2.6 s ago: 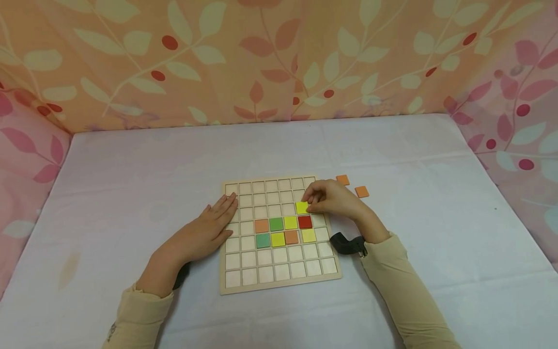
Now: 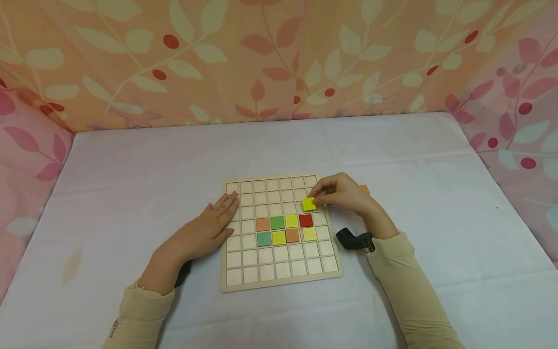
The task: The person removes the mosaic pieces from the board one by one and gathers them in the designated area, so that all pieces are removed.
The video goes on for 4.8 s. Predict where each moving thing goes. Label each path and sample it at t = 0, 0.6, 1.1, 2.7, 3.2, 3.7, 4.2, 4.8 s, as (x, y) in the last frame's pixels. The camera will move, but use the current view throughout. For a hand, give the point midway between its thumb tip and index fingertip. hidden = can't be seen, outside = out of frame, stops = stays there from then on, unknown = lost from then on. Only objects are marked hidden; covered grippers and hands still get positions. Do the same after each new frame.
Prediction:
yellow square tile: (309, 205) (312, 202) (316, 201) (327, 195) (330, 193) (334, 191) (338, 189) (341, 188)
right hand: (310, 201) (314, 200) (318, 197) (330, 191) (332, 189) (336, 187) (340, 185) (344, 185)

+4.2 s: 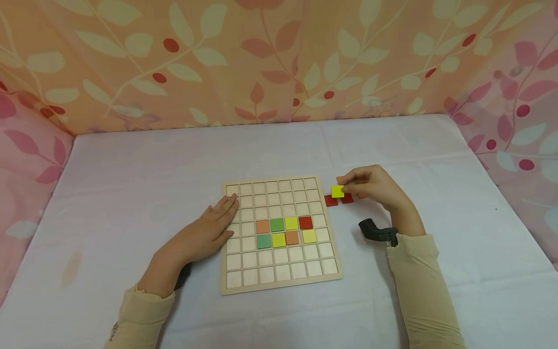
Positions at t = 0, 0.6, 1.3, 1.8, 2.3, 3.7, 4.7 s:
yellow square tile: (337, 191) (341, 190) (346, 188) (350, 187) (354, 186) (361, 185) (366, 184)
right hand: (340, 187) (344, 187) (350, 184) (353, 182) (357, 180) (365, 180) (370, 179)

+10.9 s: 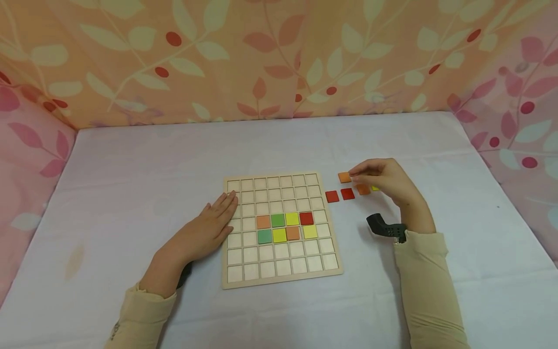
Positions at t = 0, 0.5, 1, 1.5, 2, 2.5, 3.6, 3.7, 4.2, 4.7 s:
right hand: (351, 176) (337, 181) (318, 192) (304, 201) (291, 209) (276, 214) (261, 219) stops

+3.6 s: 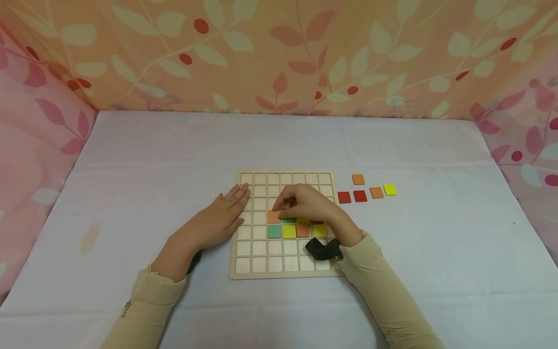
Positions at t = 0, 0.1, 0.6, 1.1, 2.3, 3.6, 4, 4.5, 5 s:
orange square tile: (274, 217) (274, 216) (273, 216) (274, 216) (277, 216) (298, 221) (306, 220) (320, 218) (330, 216)
right hand: (275, 215) (275, 215) (275, 215) (273, 215) (276, 212) (299, 218) (308, 218) (320, 215) (331, 213)

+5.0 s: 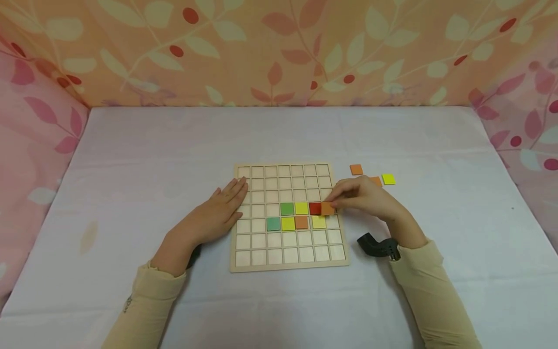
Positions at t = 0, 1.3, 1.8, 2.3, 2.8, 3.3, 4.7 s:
orange square tile: (328, 208) (348, 205) (347, 205) (346, 205) (346, 206) (346, 206) hidden
right hand: (329, 206) (350, 201) (350, 202) (352, 201) (350, 199) (341, 201) (298, 204)

